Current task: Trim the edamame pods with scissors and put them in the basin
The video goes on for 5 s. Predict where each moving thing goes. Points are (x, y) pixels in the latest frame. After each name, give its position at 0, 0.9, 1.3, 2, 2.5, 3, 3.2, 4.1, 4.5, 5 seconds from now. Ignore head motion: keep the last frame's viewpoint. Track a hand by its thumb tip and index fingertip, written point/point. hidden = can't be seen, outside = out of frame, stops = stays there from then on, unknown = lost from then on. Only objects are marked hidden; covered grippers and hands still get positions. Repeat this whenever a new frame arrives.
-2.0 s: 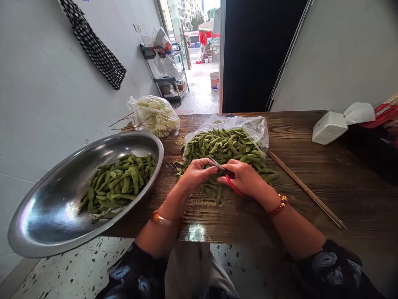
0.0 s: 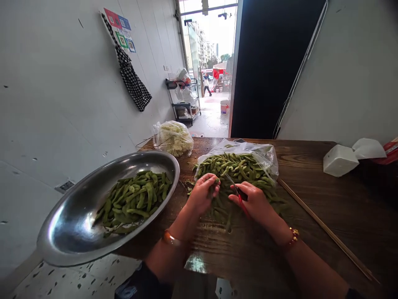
red-handled scissors: (238, 194) (242, 194) (240, 195) (239, 198) (237, 198) (237, 200) (238, 198) (237, 198) (234, 198) (250, 188)
handful of edamame pods: (214, 186) (219, 191) (219, 187) (221, 189) (222, 191) (219, 191) (217, 187) (218, 189) (217, 187) (164, 168)
left hand: (218, 176)/(216, 180) (223, 195)/(219, 196) (228, 185)/(223, 185) (233, 192)/(234, 191) (234, 194)/(235, 193) (232, 194)/(232, 195) (226, 185)/(225, 187) (224, 182)/(221, 186) (224, 183)/(220, 185) (173, 169)/(171, 170)
right hand: (229, 195)/(230, 189) (232, 195)/(233, 187) (231, 198)/(232, 188) (230, 202)/(231, 191) (231, 203)/(231, 195) (230, 204)/(229, 200) (230, 201)/(230, 194) (229, 200)/(229, 193) (228, 200)/(229, 195) (241, 190)/(238, 179)

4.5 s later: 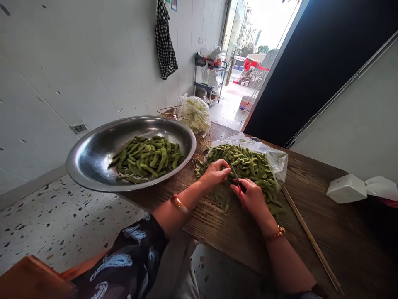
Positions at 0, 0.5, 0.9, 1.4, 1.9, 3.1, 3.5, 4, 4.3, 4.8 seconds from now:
red-handled scissors: (239, 186) (258, 182) stops
handful of edamame pods: (226, 171) (189, 136) (154, 148) hidden hidden hidden hidden hidden hidden hidden
handful of edamame pods: hidden hidden hidden hidden hidden (228, 190) (215, 195) (256, 237) (224, 185) (194, 193)
left hand: (235, 170)/(230, 170) (196, 140)/(195, 140) (160, 147)/(163, 146) (213, 195)/(213, 196) (222, 200)/(225, 197) (229, 192)/(228, 194) (223, 191)/(218, 189) (251, 242)/(260, 242) (227, 188)/(231, 187) (203, 177)/(200, 186)
right hand: (233, 186)/(234, 182) (251, 180)/(249, 171) (252, 181)/(251, 172) (251, 180)/(252, 171) (251, 180)/(250, 172) stops

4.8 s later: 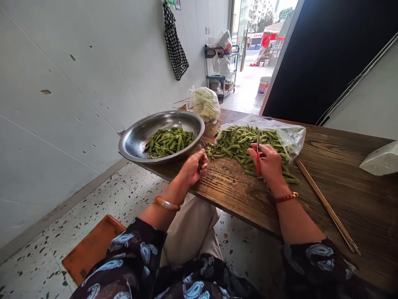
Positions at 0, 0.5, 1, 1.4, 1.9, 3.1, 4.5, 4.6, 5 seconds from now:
red-handled scissors: (258, 154) (257, 154) (257, 153) (259, 154) (257, 153) (258, 150) (270, 146) (269, 145) (260, 149)
handful of edamame pods: (201, 164) (213, 167) (218, 154) (219, 151) (221, 148) (231, 143) (246, 166) (245, 163) (232, 140)
left hand: (208, 150)/(206, 159) (215, 169)/(218, 170) (219, 155)/(221, 152) (221, 150)/(221, 152) (227, 147)/(224, 150) (233, 146)/(233, 145) (245, 168)/(249, 167) (246, 165)/(247, 165) (238, 140)/(237, 142)
right hand: (249, 151)/(251, 146) (248, 151)/(250, 147) (248, 151)/(250, 147) (249, 151)/(251, 146) (248, 151)/(250, 146) (248, 149)/(251, 146) (269, 135)/(262, 136) (268, 136)/(261, 136) (250, 148)/(251, 141)

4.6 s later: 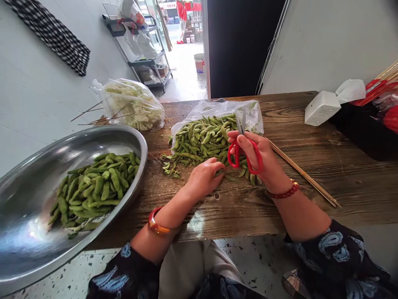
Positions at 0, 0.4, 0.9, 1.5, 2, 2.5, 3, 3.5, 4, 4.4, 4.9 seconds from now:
red-handled scissors: (243, 147) (233, 154) (223, 166) (219, 167) (215, 165) (214, 165) (217, 166) (220, 169) (218, 168) (220, 163) (218, 164)
handful of edamame pods: (221, 171) (194, 154) (198, 161) (198, 163) (196, 163) (197, 161) (199, 162) (199, 163) (199, 166) (192, 162) (197, 162)
left hand: (223, 174)/(224, 172) (202, 154)/(201, 152) (209, 159)/(209, 157) (211, 160)/(211, 159) (211, 162)/(210, 162) (207, 162)/(206, 162) (211, 163)/(209, 162) (211, 164)/(206, 167) (211, 165)/(209, 165) (201, 155)/(199, 154) (208, 159)/(208, 157)
right hand: (238, 137)/(228, 137) (221, 158)/(219, 146) (213, 174)/(212, 160) (211, 174)/(212, 162) (210, 176)/(212, 167) (210, 175)/(209, 166) (210, 176)/(212, 166) (212, 178)/(211, 169) (210, 176)/(212, 168) (211, 171)/(213, 161) (210, 172)/(212, 161)

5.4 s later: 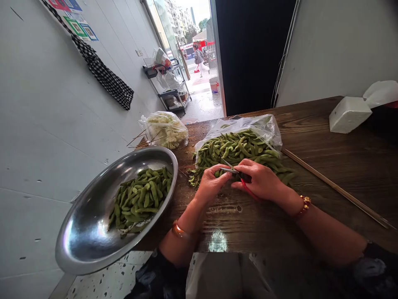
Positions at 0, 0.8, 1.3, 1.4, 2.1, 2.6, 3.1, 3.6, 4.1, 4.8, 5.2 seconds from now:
handful of edamame pods: (222, 174) (220, 172) (198, 171) (204, 173) (220, 175) (224, 174) (223, 174) (221, 174) (212, 170) (220, 170) (223, 173)
left hand: (233, 173)/(232, 171) (233, 173)/(231, 171) (199, 159)/(203, 155) (206, 163)/(210, 157) (227, 169)/(229, 168) (234, 172)/(235, 172) (234, 173)/(234, 174) (230, 172)/(229, 174) (218, 164)/(214, 166) (225, 166)/(222, 170) (231, 170)/(226, 174)
right hand: (232, 186)/(232, 174) (236, 178)/(235, 171) (236, 176)/(235, 168) (236, 177)/(235, 168) (234, 180)/(234, 170) (232, 186)/(232, 172) (234, 184)/(235, 179) (234, 185)/(234, 180) (233, 181)/(233, 169) (234, 177)/(234, 167) (233, 182)/(235, 175)

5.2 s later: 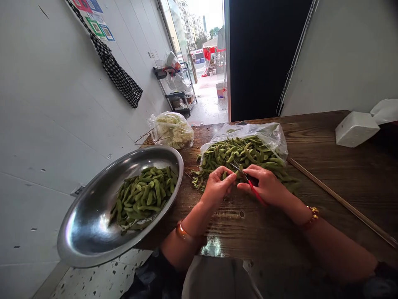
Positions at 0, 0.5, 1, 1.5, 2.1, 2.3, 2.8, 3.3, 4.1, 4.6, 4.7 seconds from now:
red-handled scissors: (248, 180) (245, 181) (244, 185) (243, 204) (246, 221) (256, 222) (288, 244) (274, 234) (264, 231) (273, 226) (272, 231)
handful of edamame pods: (229, 176) (226, 176) (226, 179) (223, 196) (117, 193) (116, 218) (224, 229) (232, 228) (227, 228) (218, 224) (220, 222)
left hand: (238, 174)/(232, 178) (235, 174)/(231, 178) (238, 180)/(232, 184) (228, 198)/(228, 200) (129, 190)/(123, 183) (118, 207)/(124, 202) (231, 220)/(230, 212) (237, 226)/(242, 217) (236, 227)/(238, 217) (216, 203)/(223, 205) (214, 200)/(222, 204)
right hand: (238, 186)/(241, 180) (237, 185)/(240, 183) (236, 190)/(244, 189) (236, 210)/(239, 206) (243, 231)/(240, 215) (247, 232)/(248, 210) (278, 251)/(271, 218) (266, 246)/(262, 218) (259, 243)/(253, 218) (261, 233)/(260, 209) (258, 236)/(256, 212)

